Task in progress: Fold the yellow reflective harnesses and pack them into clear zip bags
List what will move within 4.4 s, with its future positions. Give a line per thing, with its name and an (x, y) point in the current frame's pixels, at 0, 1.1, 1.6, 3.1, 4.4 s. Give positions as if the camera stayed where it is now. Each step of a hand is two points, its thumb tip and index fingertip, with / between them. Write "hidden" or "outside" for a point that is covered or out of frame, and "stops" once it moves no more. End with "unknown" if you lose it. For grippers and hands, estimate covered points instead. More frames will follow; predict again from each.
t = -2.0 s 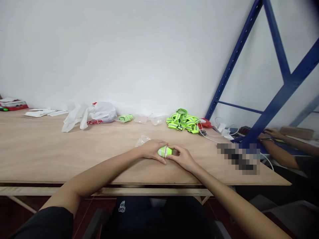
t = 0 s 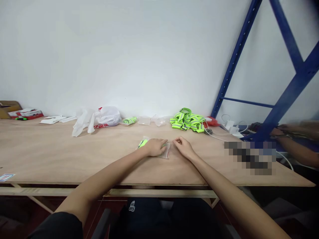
yellow reflective harness: (145, 143) (159, 143) (159, 136) (166, 147) (166, 150)
clear zip bag: (155, 147) (159, 139) (159, 133) (166, 145) (166, 148)
left hand: (167, 148)/(168, 141) (165, 124)/(164, 128) (152, 116)/(153, 120) (158, 130)/(154, 133) (161, 134)/(157, 136)
right hand: (174, 141)/(174, 142) (165, 124)/(164, 118) (171, 121)/(171, 124) (172, 129)/(174, 132) (170, 133)/(173, 136)

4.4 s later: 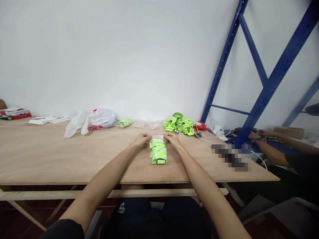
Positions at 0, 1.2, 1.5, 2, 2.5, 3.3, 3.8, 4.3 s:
left hand: (154, 136)/(151, 138) (156, 139)/(154, 140) (157, 140)/(156, 141) (157, 141)/(156, 142) (158, 141)/(156, 142) (158, 142)/(156, 143) (156, 141)/(154, 141) (153, 140)/(151, 141)
right hand: (163, 135)/(165, 138) (158, 139)/(159, 139) (158, 140)/(158, 141) (157, 141)/(158, 142) (157, 141)/(159, 142) (156, 142)/(157, 143) (158, 141)/(159, 142) (159, 140)/(160, 140)

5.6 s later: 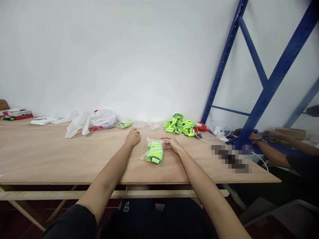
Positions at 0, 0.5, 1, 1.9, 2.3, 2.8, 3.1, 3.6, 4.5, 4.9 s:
yellow reflective harness: (155, 153) (154, 152) (150, 162) (138, 126) stops
clear zip bag: (154, 151) (154, 151) (151, 160) (139, 125) stops
clear zip bag: (140, 125) (141, 125) (127, 115) (138, 123) (141, 135) (132, 121) (122, 117) (122, 125) (120, 129) (120, 129)
yellow reflective harness: hidden hidden hidden hidden (173, 126) (168, 128) (157, 133) (156, 140) (159, 140) (161, 141)
left hand: (140, 135)/(140, 134) (140, 133)/(140, 130) (121, 120)/(121, 114) (137, 128)/(141, 122) (144, 145)/(145, 145) (128, 124)/(133, 118) (128, 128)/(131, 122) (136, 131)/(138, 129) (145, 141)/(146, 142) (133, 140)/(132, 138)
right hand: (163, 142)/(161, 139) (162, 142)/(161, 140) (157, 149)/(157, 148) (168, 138)/(166, 137) (176, 138)/(174, 135) (166, 140)/(164, 138) (145, 156)/(138, 153) (165, 134)/(161, 130) (171, 135)/(172, 140) (172, 135)/(172, 138)

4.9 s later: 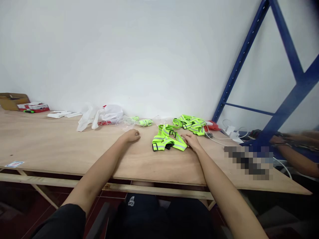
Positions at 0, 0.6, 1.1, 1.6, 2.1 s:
yellow reflective harness: (168, 139) (171, 138) (167, 132) (171, 137) (170, 137)
left hand: (140, 136)/(139, 135) (157, 149)/(162, 143) (142, 121)/(148, 122) (148, 131)/(155, 131) (165, 148)/(172, 147)
right hand: (181, 134)/(180, 137) (184, 135)/(184, 137) (201, 131)/(200, 133) (200, 131)/(201, 135) (199, 132)/(201, 136)

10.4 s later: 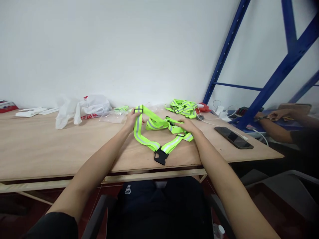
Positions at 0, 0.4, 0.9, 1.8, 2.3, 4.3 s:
left hand: (142, 113)/(141, 110) (148, 124)/(148, 115) unknown

